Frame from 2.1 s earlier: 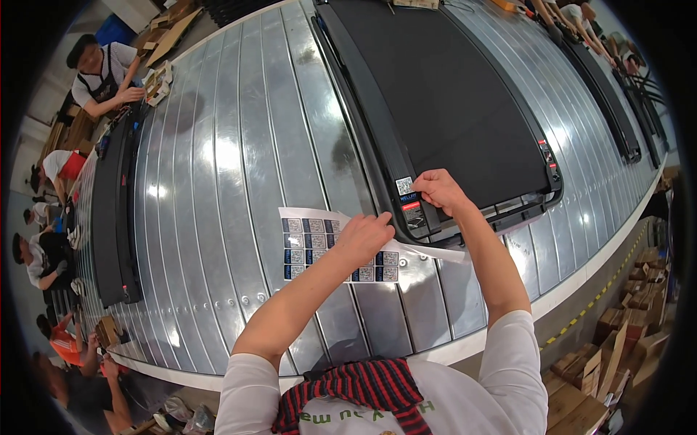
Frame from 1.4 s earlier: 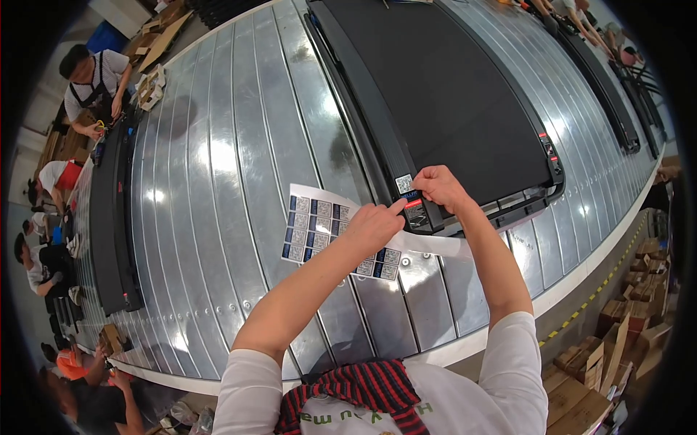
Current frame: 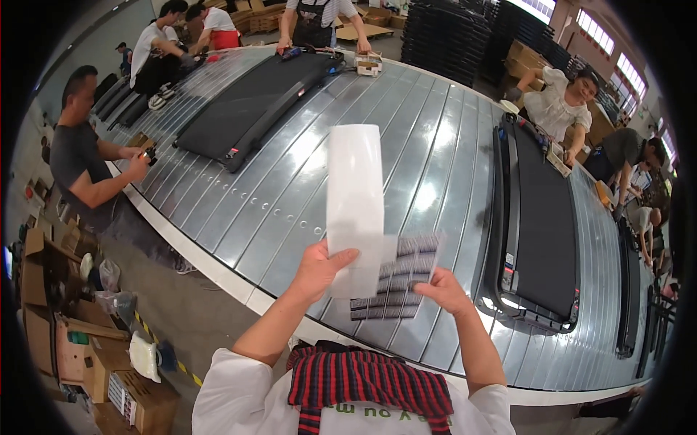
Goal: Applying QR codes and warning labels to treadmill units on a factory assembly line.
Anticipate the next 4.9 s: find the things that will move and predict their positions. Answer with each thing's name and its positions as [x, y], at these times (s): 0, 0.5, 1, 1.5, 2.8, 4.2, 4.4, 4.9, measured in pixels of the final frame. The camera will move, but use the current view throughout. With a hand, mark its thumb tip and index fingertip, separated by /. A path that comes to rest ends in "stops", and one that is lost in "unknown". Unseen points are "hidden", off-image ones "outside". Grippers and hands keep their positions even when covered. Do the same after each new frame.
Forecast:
blue and white QR code sticker sheet: [396, 278] [358, 293] [261, 307] [195, 390] hidden [120, 382] [119, 382] [113, 396]
blank white backing strip: [355, 209] [281, 228] [221, 374] [213, 428] [101, 433] [109, 428] stops
left hand: [356, 251]/[358, 240] [277, 261]/[279, 256] [233, 393]/[230, 394] outside/[229, 434] outside [137, 401]/[133, 403] [133, 406]/[135, 407] [127, 410]/[130, 413]
right hand: [424, 281]/[416, 270] [387, 292]/[386, 284] [282, 308]/[281, 304] [197, 373]/[192, 375] [103, 394]/[104, 395] [113, 371]/[114, 372] [113, 372]/[113, 373] [108, 388]/[108, 388]

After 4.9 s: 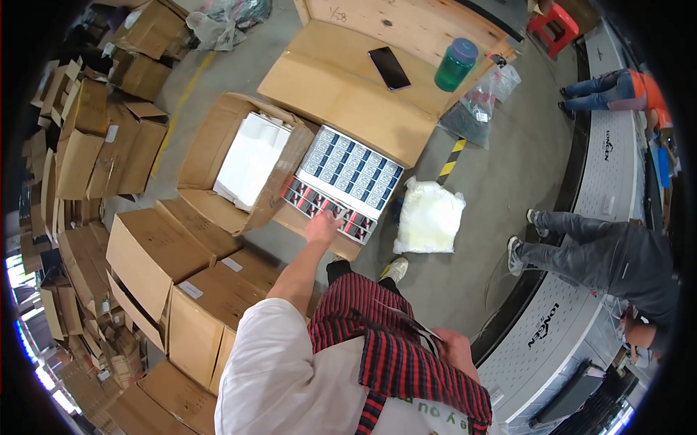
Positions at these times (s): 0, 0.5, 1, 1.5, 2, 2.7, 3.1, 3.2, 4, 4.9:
blue and white QR code sticker sheet: [412, 321] [434, 300] [503, 360] [496, 370] [539, 350] [516, 415] [523, 425] [526, 425] [539, 417] [546, 413]
red and black warning label strip: [329, 211] [388, 216] [503, 400] [493, 400] [512, 391] [507, 418] outside outside [532, 429] [536, 425]
left hand: [339, 221]/[331, 222] [400, 261]/[401, 254] [459, 385]/[483, 382] [507, 366]/[512, 362] [551, 340]/[552, 339] [519, 413]/[519, 412] [525, 426]/[526, 423] [529, 424]/[529, 423] [537, 417]/[537, 415] [538, 417]/[539, 415]
right hand: [437, 342]/[433, 333] [449, 310]/[446, 303] [482, 390]/[484, 384] [474, 395]/[477, 391] [489, 384]/[493, 384] [500, 412]/[500, 410] outside/[509, 433] [514, 434]/[514, 432] [529, 428]/[531, 430] [535, 421]/[538, 420]

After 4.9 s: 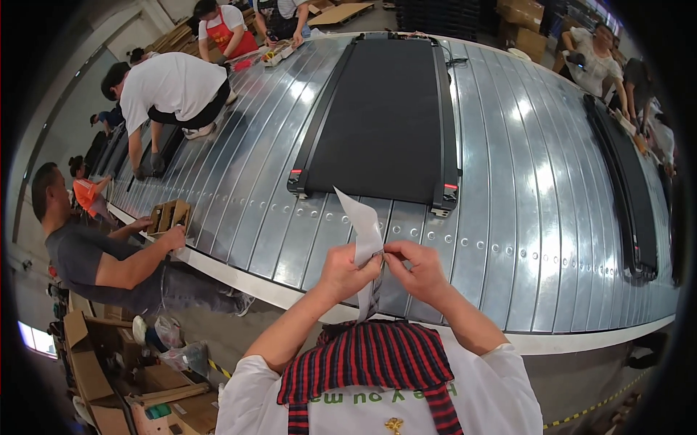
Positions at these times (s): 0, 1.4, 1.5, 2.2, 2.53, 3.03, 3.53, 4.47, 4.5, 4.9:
blue and white QR code sticker sheet: [365, 239] [368, 210] [373, 207] [362, 224] [371, 253] [386, 215] [403, 205] [408, 206] stops
red and black warning label strip: [377, 277] [374, 237] [366, 224] [348, 243] [352, 265] [398, 232] [408, 217] stops
red and black warning label: hidden hidden hidden hidden [466, 204] [460, 179] [455, 178] stops
left hand: [378, 258]/[377, 252] [360, 209]/[367, 203] [355, 204]/[365, 196] [352, 223]/[355, 214] [366, 237]/[368, 233] [414, 221]/[413, 218] [429, 200]/[431, 199] [434, 200]/[435, 198] stops
right hand: [390, 257]/[386, 249] [364, 227]/[363, 219] [337, 238]/[334, 226] [357, 249]/[351, 240] [473, 212]/[471, 214] [466, 182]/[465, 184] [460, 180]/[460, 182] stops

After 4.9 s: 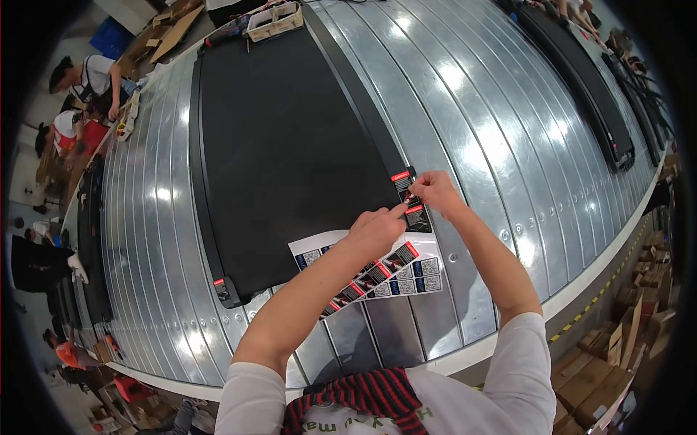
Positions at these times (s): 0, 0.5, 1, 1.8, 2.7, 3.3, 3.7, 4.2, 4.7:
blue and white QR code sticker sheet: [365, 266] [360, 265] [294, 369] [185, 427] [193, 425] [198, 388] [212, 396] [171, 371] [208, 329]
red and black warning label strip: [370, 279] [365, 285] [329, 381] outside outside [210, 389] [232, 407] [184, 375] [224, 339]
QR code sticker: hidden hidden hidden hidden hidden [167, 396] [181, 403] [217, 322] [230, 260]
left hand: [394, 238]/[392, 235] [391, 244]/[386, 238] [260, 357]/[262, 337] outside/[178, 412] [196, 433]/[191, 411] [179, 374]/[184, 361] [203, 385]/[198, 372] [172, 366]/[178, 358] [226, 321]/[228, 319]
right hand: [409, 189]/[416, 190] [396, 170]/[413, 175] [363, 379]/[336, 335] [193, 432]/[182, 421] [197, 429]/[191, 420] [184, 407]/[178, 406] [189, 404]/[182, 398] [218, 322]/[225, 324] [232, 257]/[237, 258]

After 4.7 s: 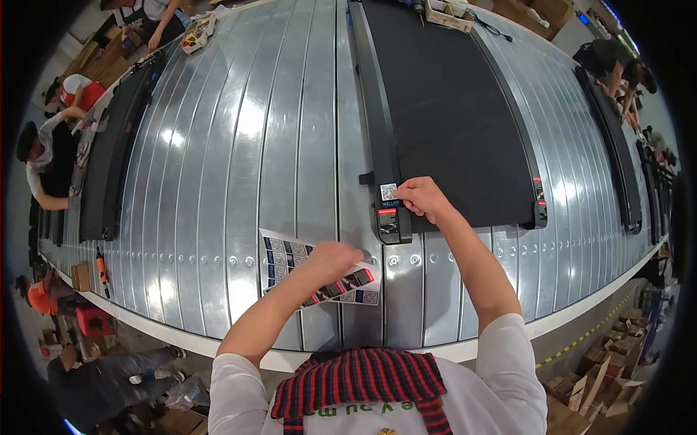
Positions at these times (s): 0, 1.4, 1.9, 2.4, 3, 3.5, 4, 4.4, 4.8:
blue and white QR code sticker sheet: [316, 272] [320, 243] [333, 241] [311, 275] [271, 314] [271, 318] [269, 318] [224, 293] [182, 343]
red and black warning label strip: [338, 287] [340, 266] [354, 257] [327, 297] [261, 330] [266, 332] [259, 340] [226, 316] [193, 356]
black U-shaped treadmill handlebar: hidden hidden hidden [428, 55] [450, 92] [469, 230] [459, 242] [461, 251] [461, 251]
left hand: [351, 264]/[351, 263] [362, 233]/[362, 230] [372, 228]/[374, 225] [344, 272]/[350, 268] [244, 316]/[251, 302] [253, 317]/[254, 308] [245, 324]/[251, 315] [206, 296]/[203, 285] [172, 342]/[176, 324]
right hand: [396, 193]/[398, 196] [394, 194]/[396, 196] [393, 195]/[399, 194] [376, 204]/[384, 183] [466, 129]/[464, 97] [474, 232]/[470, 223] [455, 247]/[456, 240] [285, 339]/[280, 292] [210, 344]/[209, 317]

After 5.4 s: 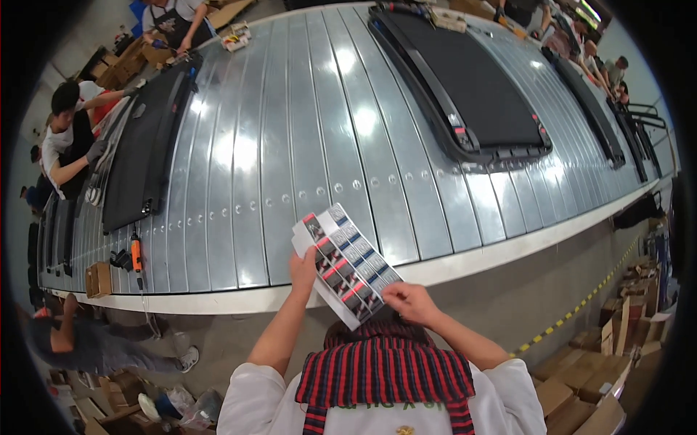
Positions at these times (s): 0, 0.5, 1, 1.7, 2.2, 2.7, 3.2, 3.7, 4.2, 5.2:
blue and white QR code sticker sheet: [351, 259] [349, 275] [329, 273] [327, 269] [309, 269] [303, 270] [308, 271] [326, 275] [338, 279] [356, 275]
red and black warning label strip: [335, 272] [326, 283] [311, 279] [308, 278] [295, 274] [290, 271] [295, 274] [310, 282] [321, 286] [339, 284]
left hand: [314, 244]/[310, 241] [309, 254]/[302, 245] [305, 252]/[297, 244] [307, 256]/[298, 249] [303, 254]/[289, 248] [300, 255]/[285, 249] [299, 255]/[290, 247] [311, 259]/[300, 251] [318, 261]/[311, 252] [337, 259]/[328, 254]
right hand: [386, 298]/[385, 293] [374, 377]/[376, 368] [358, 410]/[352, 412] [437, 372]/[436, 374] [427, 377]/[429, 377] [427, 379]/[426, 379] [416, 374]/[415, 375] [404, 368]/[406, 372] stops

